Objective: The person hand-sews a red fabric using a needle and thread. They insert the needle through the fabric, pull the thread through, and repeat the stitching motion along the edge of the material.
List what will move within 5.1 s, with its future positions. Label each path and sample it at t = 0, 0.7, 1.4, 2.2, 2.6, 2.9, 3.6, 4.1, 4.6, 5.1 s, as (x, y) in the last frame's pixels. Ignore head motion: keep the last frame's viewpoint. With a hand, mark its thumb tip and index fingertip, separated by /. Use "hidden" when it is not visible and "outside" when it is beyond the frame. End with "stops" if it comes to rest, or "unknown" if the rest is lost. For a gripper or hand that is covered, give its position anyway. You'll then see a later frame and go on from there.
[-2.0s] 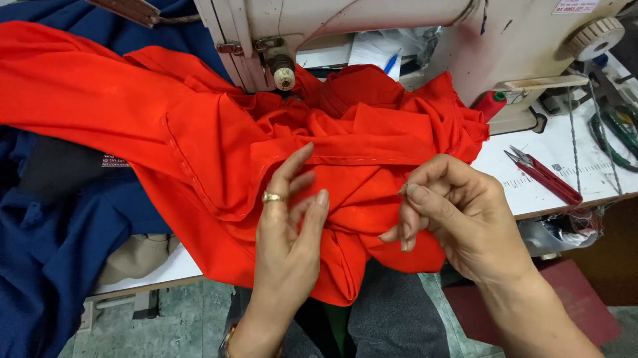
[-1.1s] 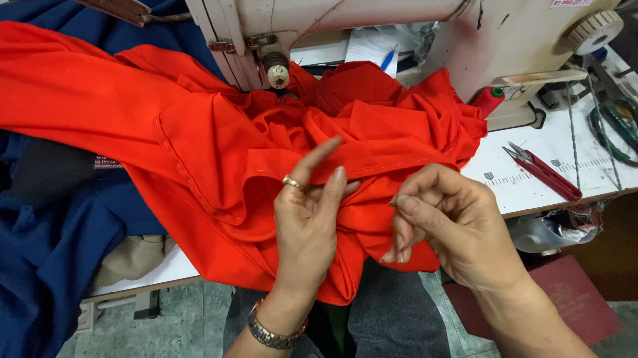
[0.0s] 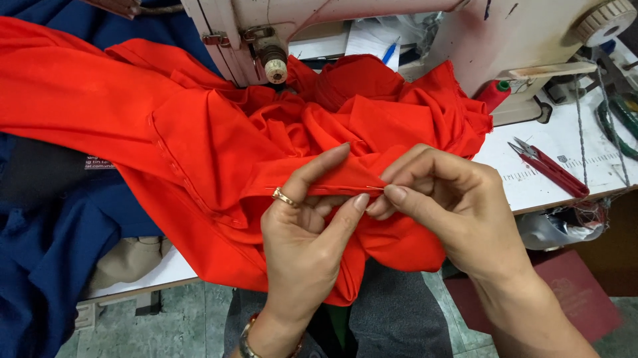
sewing needle with thread: (376, 188) (377, 196) (377, 197) (376, 196) (376, 198) (377, 201) (377, 204) (378, 209) stops
left hand: (368, 200)/(346, 149) (368, 203)/(344, 151) (367, 202)/(343, 149) (364, 205)/(344, 154) (360, 205)/(344, 155) (360, 206)/(346, 154) (361, 206)/(347, 153) (366, 216)/(351, 159) (364, 216)/(351, 164) (370, 218)/(352, 169)
right hand: (386, 195)/(387, 199) (389, 203)/(393, 202) (393, 204)/(396, 205) (390, 201)/(393, 206) (390, 203)/(391, 204) (393, 205)/(393, 205) (393, 205)/(392, 208) (392, 210)/(394, 214) (390, 211)/(390, 217) (388, 211)/(390, 211)

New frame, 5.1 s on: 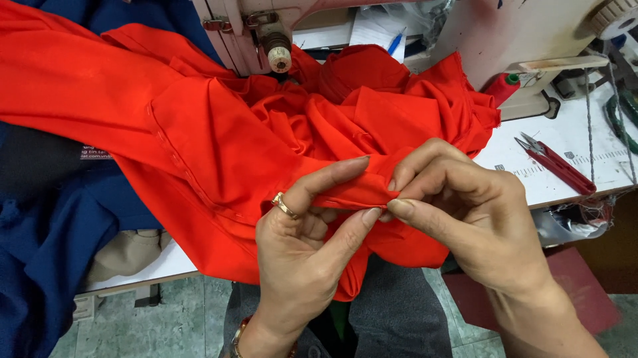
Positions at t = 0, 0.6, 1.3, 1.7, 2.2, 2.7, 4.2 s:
sewing needle with thread: (383, 207) (384, 203) (382, 202) (372, 200) (373, 198) (374, 200) (379, 204)
left hand: (378, 216)/(359, 164) (371, 214)/(351, 161) (375, 210)/(353, 164) (348, 203)/(333, 161) (346, 203)/(329, 163) (351, 207)/(333, 164) (358, 210)/(345, 166)
right hand: (395, 208)/(398, 208) (400, 207)/(403, 203) (393, 207)/(397, 203) (394, 205)/(413, 207) (394, 201)/(421, 211) (395, 203)/(420, 212) (403, 206)/(425, 209)

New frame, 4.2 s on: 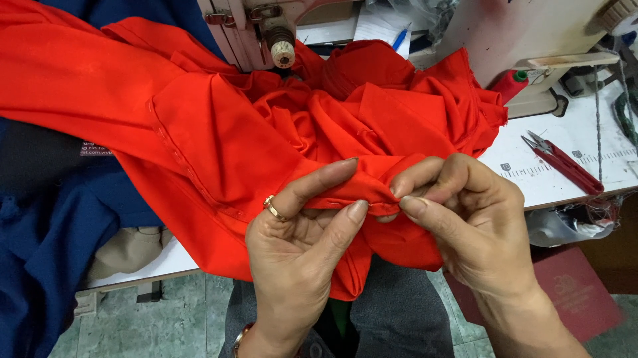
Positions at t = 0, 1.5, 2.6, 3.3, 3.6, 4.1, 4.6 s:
left hand: (364, 210)/(351, 165) (372, 218)/(355, 170) (378, 224)/(359, 170) (352, 210)/(343, 173) (349, 209)/(337, 170) (350, 210)/(341, 172) (357, 215)/(340, 174)
right hand: (410, 206)/(432, 209) (405, 212)/(432, 220) (406, 212)/(423, 216) (399, 210)/(416, 212) (405, 207)/(424, 212) stops

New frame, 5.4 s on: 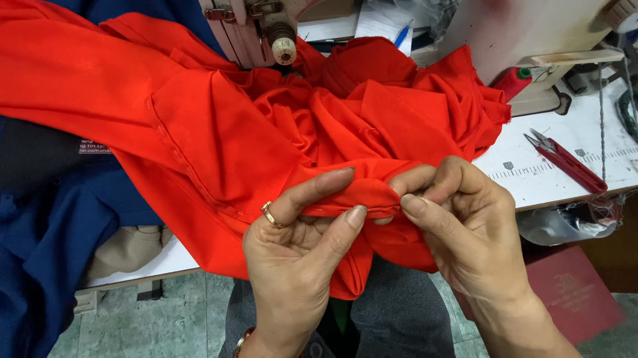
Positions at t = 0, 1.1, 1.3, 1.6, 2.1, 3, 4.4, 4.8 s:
left hand: (362, 217)/(344, 176) (367, 225)/(353, 172) (367, 223)/(354, 172) (368, 222)/(355, 173) (371, 222)/(358, 176) (374, 222)/(361, 176) (376, 227)/(360, 179) (375, 220)/(354, 176)
right hand: (408, 205)/(430, 210) (410, 204)/(435, 211) (410, 204)/(432, 213) (410, 206)/(435, 213) (413, 207)/(439, 216) (413, 210)/(439, 219) (409, 212)/(427, 222) (396, 221)/(410, 220)

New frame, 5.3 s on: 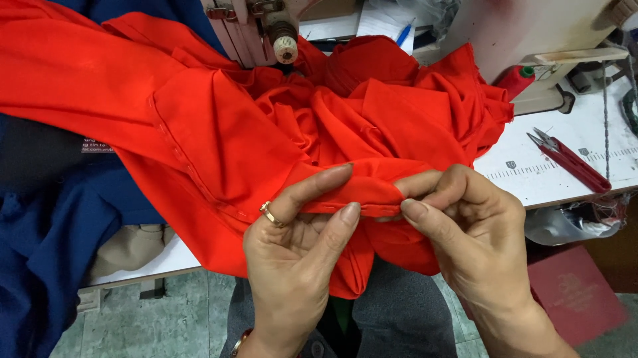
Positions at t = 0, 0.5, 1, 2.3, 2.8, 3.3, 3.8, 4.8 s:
sewing needle with thread: (380, 208) (381, 207) (383, 207) (386, 209) (389, 215) (389, 215) (391, 217) (394, 222)
left hand: (355, 213)/(343, 171) (357, 212)/(343, 173) (362, 215)/(348, 174) (364, 215)/(351, 174) (370, 223)/(356, 171) (368, 221)/(358, 173) (372, 223)/(362, 176) (376, 231)/(365, 181)
right hand: (410, 207)/(425, 216) (409, 207)/(428, 221) (408, 206)/(428, 220) (412, 206)/(428, 212) (412, 208)/(434, 216) (414, 210)/(432, 216) (415, 213)/(436, 219) (419, 217)/(439, 223)

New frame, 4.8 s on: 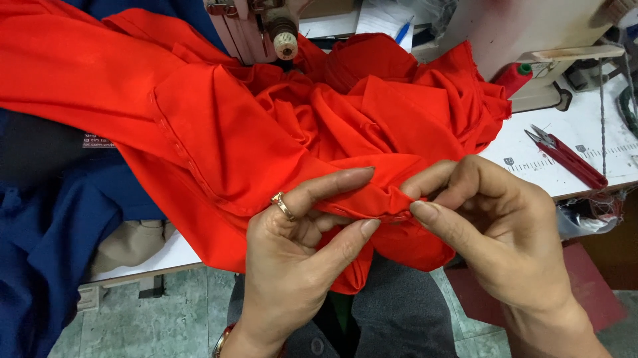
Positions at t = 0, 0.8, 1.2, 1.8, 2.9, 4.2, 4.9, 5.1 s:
sewing needle with thread: (394, 216) (390, 216) (385, 215) (377, 209) (380, 211) stops
left hand: (376, 223)/(365, 175) (375, 224)/(359, 179) (373, 218)/(358, 179) (355, 210)/(344, 176) (361, 215)/(349, 178) (361, 213)/(351, 177) (361, 213)/(349, 181) (360, 214)/(346, 182)
right hand: (418, 210)/(438, 216) (407, 212)/(427, 220) (399, 215)/(420, 221) (401, 209)/(418, 221) (402, 209)/(424, 222) (406, 210)/(427, 221) stops

